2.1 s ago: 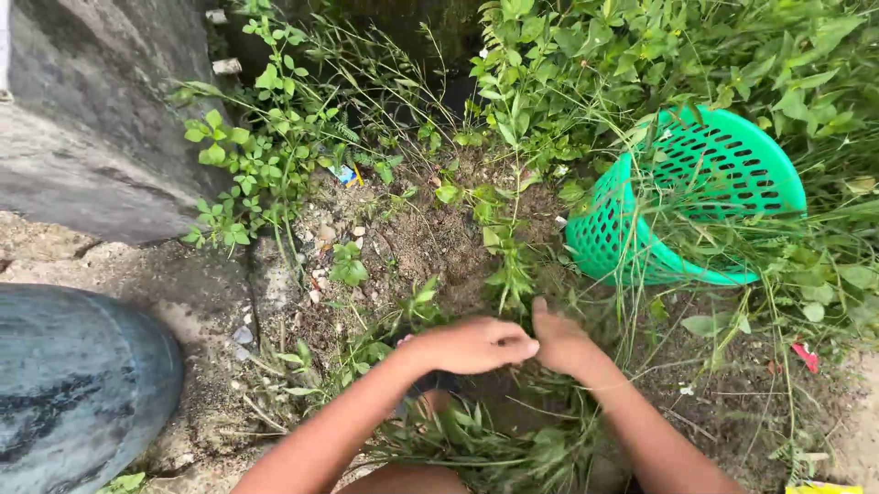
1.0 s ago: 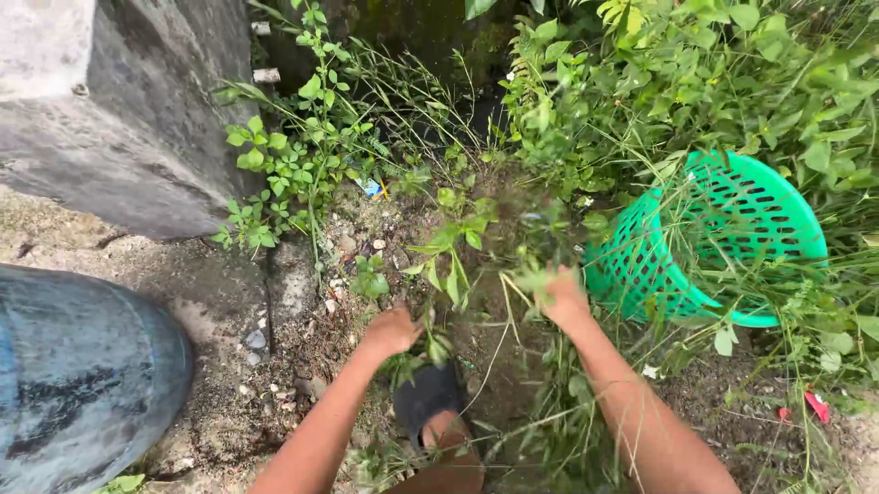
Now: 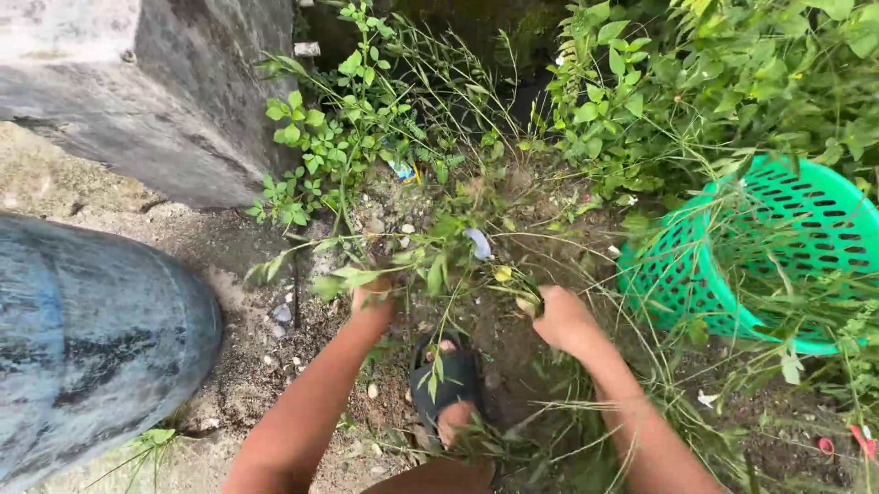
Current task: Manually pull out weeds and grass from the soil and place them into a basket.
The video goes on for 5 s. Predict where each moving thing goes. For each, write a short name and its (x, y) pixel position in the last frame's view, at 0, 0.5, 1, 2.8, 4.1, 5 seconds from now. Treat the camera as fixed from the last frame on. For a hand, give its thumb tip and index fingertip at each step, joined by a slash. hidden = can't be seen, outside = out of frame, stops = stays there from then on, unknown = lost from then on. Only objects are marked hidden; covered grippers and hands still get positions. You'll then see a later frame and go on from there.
bunch of long leafy weeds: (543, 316) (554, 323) (696, 348) hidden (807, 264) (807, 264)
bunch of narrow-leaved grass: (453, 85) (453, 85) (453, 85) (453, 85) (450, 69) (362, 146)
long blue-white wrapper: (401, 169) (401, 169) (401, 169) (401, 169) (401, 169) (365, 117)
yellow straw: (414, 174) (414, 174) (414, 174) (414, 174) (414, 174) (399, 105)
left hand: (385, 289)/(378, 278) (390, 289)/(381, 309) (489, 298)/(500, 313) (436, 264)/(435, 264) (504, 165)/(520, 154) (450, 189)/(444, 189)
right hand: (525, 315)/(539, 297) (546, 329)/(568, 312) (672, 349)/(674, 346) unknown

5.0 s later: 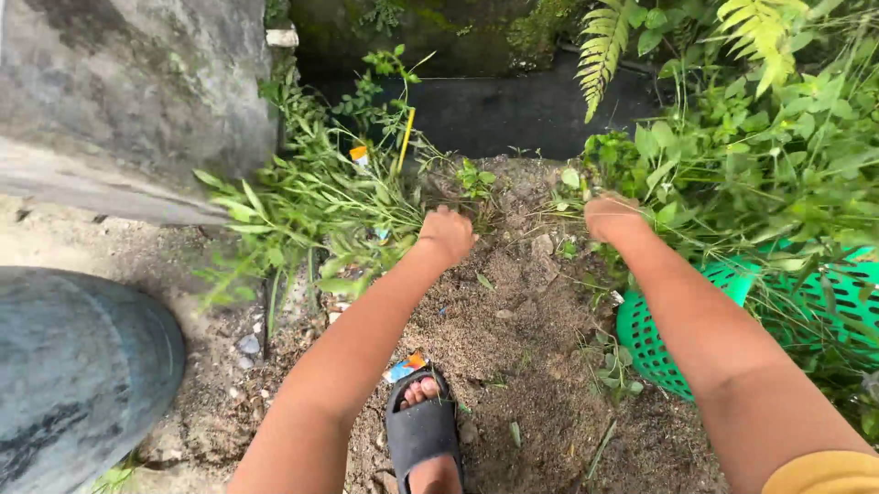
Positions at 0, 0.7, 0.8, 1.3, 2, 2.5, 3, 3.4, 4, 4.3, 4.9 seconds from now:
bunch of narrow-leaved grass: (357, 203) (360, 279) (382, 320) (487, 392) (495, 378) (483, 377) (535, 412) (656, 471) (635, 390) (632, 377) (658, 407)
long blue-white wrapper: (363, 165) (396, 245) stops
yellow straw: (407, 140) (408, 154) (408, 154) (408, 154) (340, 186) (303, 479) hidden hidden hidden hidden hidden
left hand: (461, 236)/(454, 232) (487, 255)/(471, 261) (492, 259)/(476, 272) (520, 313)/(494, 297) (431, 252)/(426, 238) (493, 387)/(481, 343) (509, 369)/(501, 365) (632, 447)/(625, 432) (530, 439)/(496, 416) (485, 392)/(483, 376) (486, 408)/(490, 389)
right hand: (598, 237)/(597, 215) (561, 256)/(568, 269) (545, 272)/(548, 282) (500, 300)/(501, 312) (483, 304)/(475, 313) (483, 298)/(470, 314) (521, 330)/(522, 353) (636, 440)/(641, 465) (597, 334)/(619, 349) (604, 330)/(624, 347) (613, 336)/(636, 354)

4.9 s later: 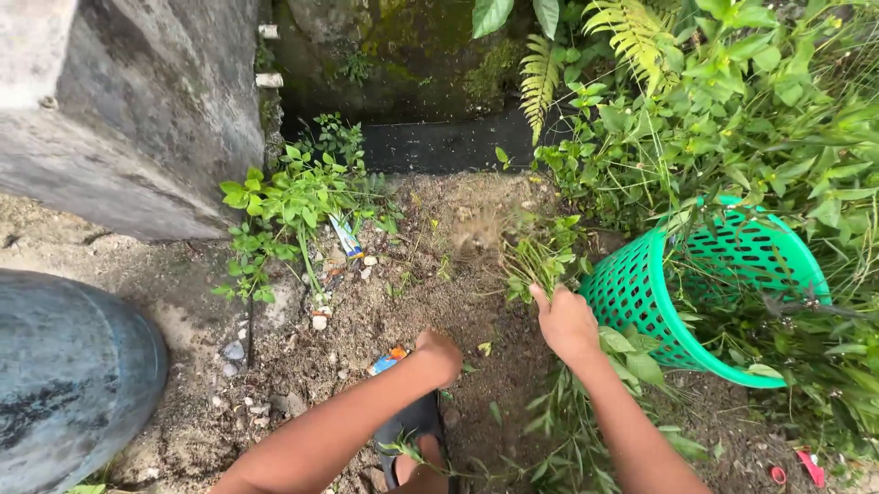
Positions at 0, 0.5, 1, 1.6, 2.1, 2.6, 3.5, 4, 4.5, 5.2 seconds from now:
bunch of narrow-leaved grass: (570, 329) outside (781, 270) (739, 256) (739, 256) (739, 256) (739, 256) (739, 256) hidden hidden
bunch of broad-leaved weeds: (295, 192) (295, 192) (295, 192) (295, 192) (295, 192) (295, 192) (295, 192) (295, 192) (267, 173) (280, 212)
long blue-white wrapper: (345, 235) (345, 235) (345, 235) (345, 235) (345, 235) (345, 235) (345, 235) (345, 235) (345, 235) (315, 246)
left hand: (436, 376)/(441, 362) (445, 375)/(441, 362) (432, 367)/(432, 356) (405, 293)/(404, 285) (404, 264)/(394, 266) (410, 264)/(415, 270) (529, 356)/(517, 315) (426, 182)/(422, 160) (332, 218)/(315, 182) (327, 261)/(322, 267)
right hand: (534, 281)/(558, 299) (858, 230)/outside (665, 265)/(682, 252) (440, 269)/(436, 254) (428, 285)/(438, 297) (403, 294)/(406, 304) (524, 303)/(517, 306) unknown

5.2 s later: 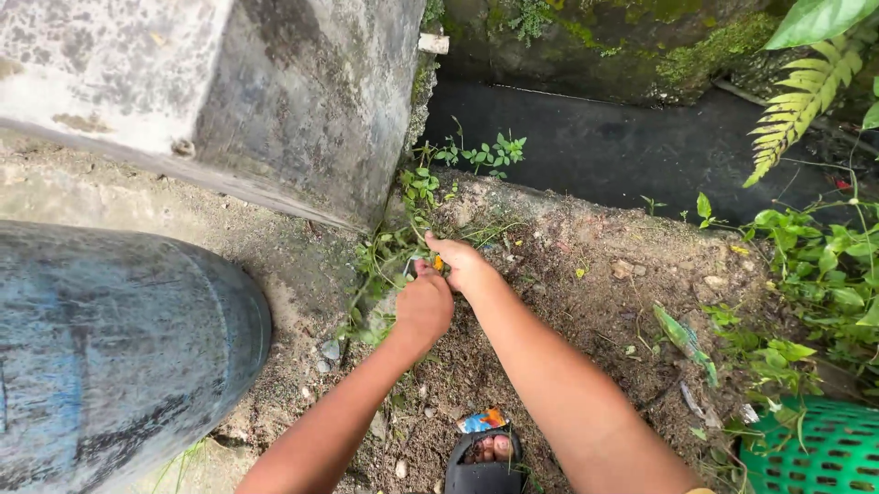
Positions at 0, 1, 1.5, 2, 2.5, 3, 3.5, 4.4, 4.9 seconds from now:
bunch of broad-leaved weeds: (405, 247) (689, 342) outside outside stops
long blue-white wrapper: (429, 265) (682, 450) outside outside stops
small clump of roots with twig: hidden hidden hidden hidden (398, 154) (398, 154) (400, 152) (603, 291) (788, 322)
left hand: (436, 284)/(429, 286) (548, 268)/(515, 295) (492, 241)/(481, 242) (487, 246)/(475, 257) (543, 390)/(528, 372) (455, 176)/(447, 140) (412, 178)/(399, 167) (532, 295)/(523, 295) (390, 205)/(379, 195)
right hand: (429, 231)/(424, 248) (716, 400)/(723, 415) outside (877, 492)/outside (549, 316)/(545, 336) (826, 431)/(830, 401) outside (590, 301)/(585, 311) unknown

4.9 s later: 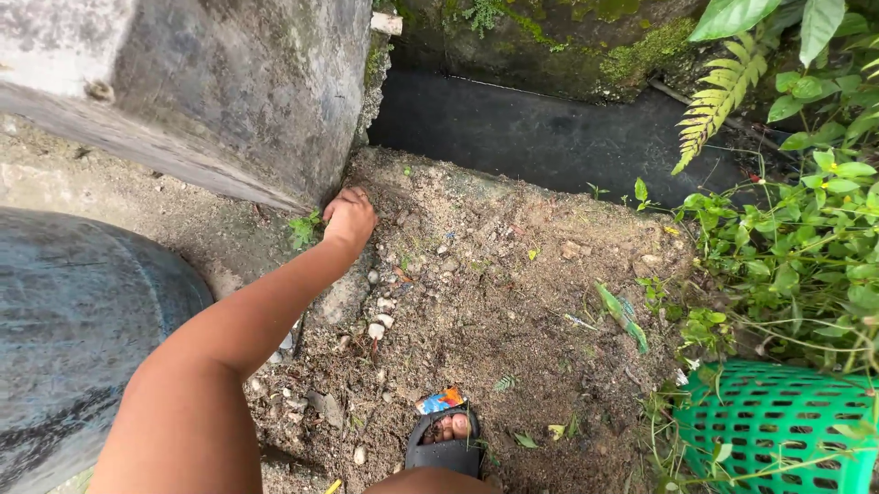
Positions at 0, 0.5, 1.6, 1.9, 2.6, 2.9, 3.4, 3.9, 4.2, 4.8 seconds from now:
small clump of roots with twig: (739, 343) outside stops
left hand: (355, 216)/(343, 206) (351, 224)/(352, 218) (425, 168)/(414, 172) (411, 248)/(389, 243) (418, 265)/(403, 287) (449, 342)/(434, 358) outside/(541, 450) (487, 269)/(478, 268) (476, 298)/(460, 299) (461, 374)/(459, 358)

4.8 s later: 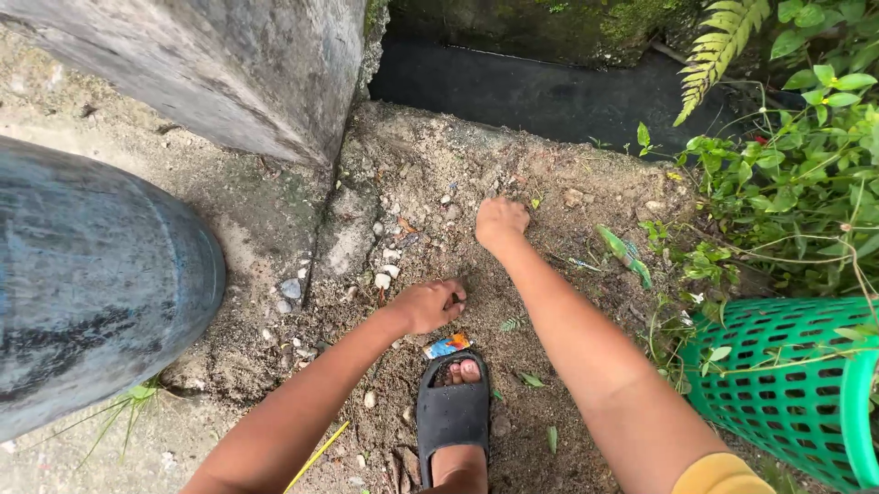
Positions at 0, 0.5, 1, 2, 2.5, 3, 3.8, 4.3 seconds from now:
green plastic basket: (790, 384) (790, 384) (790, 384) (790, 384) (790, 384) (831, 384) (839, 348) (445, 196)
left hand: (463, 306)/(461, 294) (443, 308)/(442, 304) (444, 322)/(446, 310) (518, 313)/(513, 268) outside (776, 392)/(751, 388) (672, 316)/(665, 308) (386, 242)/(385, 250)
right hand: (490, 224)/(494, 221) (482, 218)/(493, 232) (457, 252)/(464, 260) outside outside (772, 389)/(790, 356) outside outside

